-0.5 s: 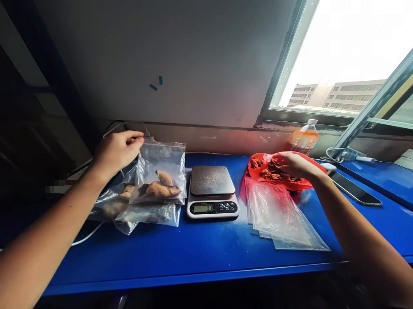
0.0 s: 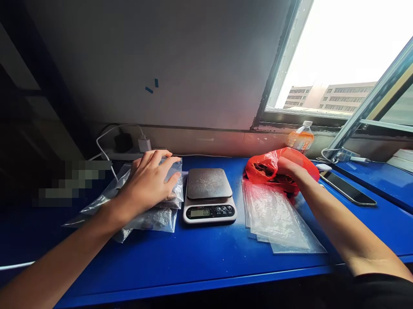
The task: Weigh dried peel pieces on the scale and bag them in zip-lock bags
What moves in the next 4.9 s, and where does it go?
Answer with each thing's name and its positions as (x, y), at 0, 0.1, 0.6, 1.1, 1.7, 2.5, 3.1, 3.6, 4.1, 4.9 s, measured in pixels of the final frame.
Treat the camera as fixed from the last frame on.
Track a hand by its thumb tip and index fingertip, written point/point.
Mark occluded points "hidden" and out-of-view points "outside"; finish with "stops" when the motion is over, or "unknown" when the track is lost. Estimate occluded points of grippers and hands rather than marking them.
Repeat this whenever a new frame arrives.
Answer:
dried peel piece: hidden hidden (282, 157) (274, 160) (263, 165) (240, 177) (215, 179) (214, 183) stops
left hand: (177, 171)/(180, 161) (176, 171)/(180, 162) (180, 170)/(183, 165) (174, 175)/(177, 173) (179, 179)/(183, 175) (182, 182)/(185, 177) (183, 185)/(186, 180) (185, 187)/(188, 181) (187, 191)/(191, 185) (190, 191)/(194, 185)

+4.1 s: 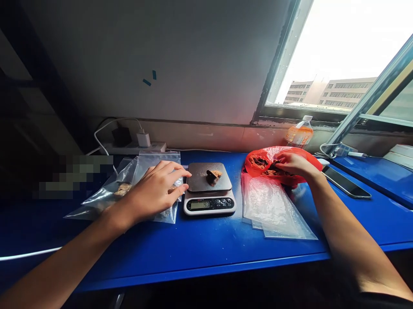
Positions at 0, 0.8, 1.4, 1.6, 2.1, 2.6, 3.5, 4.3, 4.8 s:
dried peel piece: hidden (255, 161) (206, 170) stops
right hand: (277, 166)/(274, 163) (257, 163)/(252, 154) (221, 161)/(216, 161) (249, 150)/(244, 150) unknown

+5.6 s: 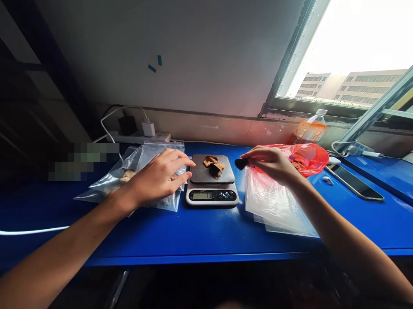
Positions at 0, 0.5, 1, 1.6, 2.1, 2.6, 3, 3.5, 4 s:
dark dried peel piece: (241, 163) (219, 159) (236, 171) (224, 159) stops
right hand: (247, 161)/(243, 160) (225, 157)/(219, 156) (252, 157)/(246, 155) (231, 160)/(226, 159) (262, 156)/(258, 160) (256, 165)/(253, 169) (257, 168)/(252, 171) (258, 175)/(253, 171) (259, 173)/(251, 169)

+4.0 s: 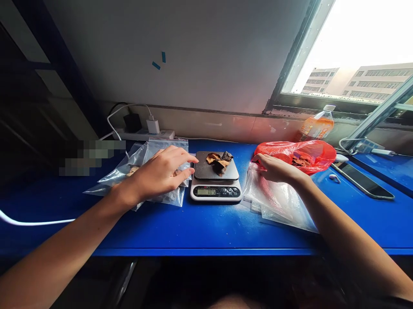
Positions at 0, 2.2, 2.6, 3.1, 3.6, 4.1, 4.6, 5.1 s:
clear zip-lock bag: (281, 196) (276, 197) (226, 191) (182, 181) (184, 182) (181, 184) (177, 188) (177, 187)
left hand: (192, 169)/(197, 165) (193, 169)/(198, 164) (180, 150)/(188, 142) (215, 174)/(203, 179) (211, 174)/(204, 184) (208, 179)/(207, 186) (205, 185)/(198, 195) (208, 184)/(198, 197)
right hand: (263, 170)/(254, 166) (266, 171)/(262, 169) (252, 160)/(256, 150) (208, 176)/(214, 147) (206, 180)/(217, 164) (210, 185)/(214, 170) (205, 187)/(208, 183) (210, 189)/(207, 183)

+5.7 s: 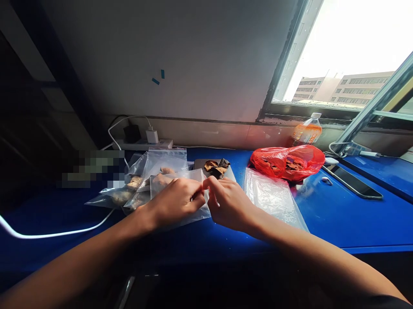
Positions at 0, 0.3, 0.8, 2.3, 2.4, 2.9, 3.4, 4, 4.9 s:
clear zip-lock bag: (181, 197) (183, 198) (171, 190) (175, 188) (175, 188) (174, 183) (179, 198) (173, 179) (174, 177)
dried peel piece: (217, 173) hidden hidden hidden hidden hidden hidden (214, 173) (216, 154)
dried peel piece: (211, 166) (211, 166) (211, 166) (211, 166) (211, 166) (211, 166) (211, 166) (209, 167) (209, 153)
dark dried peel piece: (224, 164) (224, 164) (224, 164) (224, 164) (224, 164) (224, 164) (224, 164) (221, 158) (217, 149)
left hand: (202, 195)/(199, 203) (202, 193)/(191, 204) (197, 192)/(187, 204) (200, 228)/(221, 174) (200, 225)/(222, 174) (203, 210)/(210, 158) (203, 227)/(225, 183) (194, 200)/(199, 151) (202, 196)/(194, 143)
right hand: (214, 200)/(203, 193) (219, 192)/(207, 188) (202, 196)/(200, 179) (196, 214)/(202, 171) (196, 215)/(202, 172) (221, 176)/(216, 176) (196, 219)/(193, 208) (205, 187)/(202, 159) (197, 151)/(205, 155)

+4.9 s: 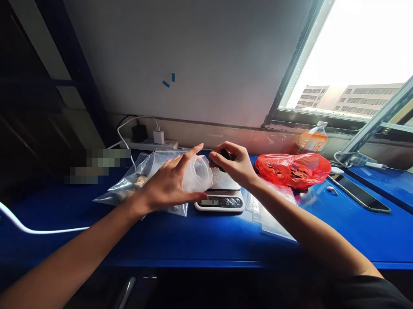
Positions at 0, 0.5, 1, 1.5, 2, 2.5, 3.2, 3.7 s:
clear zip-lock bag: (182, 179) (180, 179) (180, 180) (181, 176) (202, 200) (207, 202) (222, 229) (216, 228)
dried peel piece: (223, 158) (203, 167) (202, 168) (202, 191) (203, 215) (207, 221) (226, 252) (218, 253)
dried peel piece: (218, 156) (200, 164) (200, 166) (201, 183) (201, 200) (205, 206) (224, 235) (219, 235)
dark dried peel piece: (226, 154) (204, 160) (203, 162) (200, 176) (198, 189) (200, 194) (218, 220) (214, 221)
left hand: (208, 199)/(203, 145) (210, 193)/(201, 142) (211, 190)/(202, 146) (208, 183)/(190, 137) (192, 163)/(192, 156) (194, 166)/(187, 162) (208, 181)/(204, 177) (209, 179)/(206, 172)
right hand: (207, 154)/(213, 159) (201, 142)/(201, 156) (198, 154)/(199, 165) (198, 173)/(207, 183) (219, 170)/(222, 168) (223, 171)/(224, 162) (215, 183)/(207, 172) (215, 180)/(208, 169)

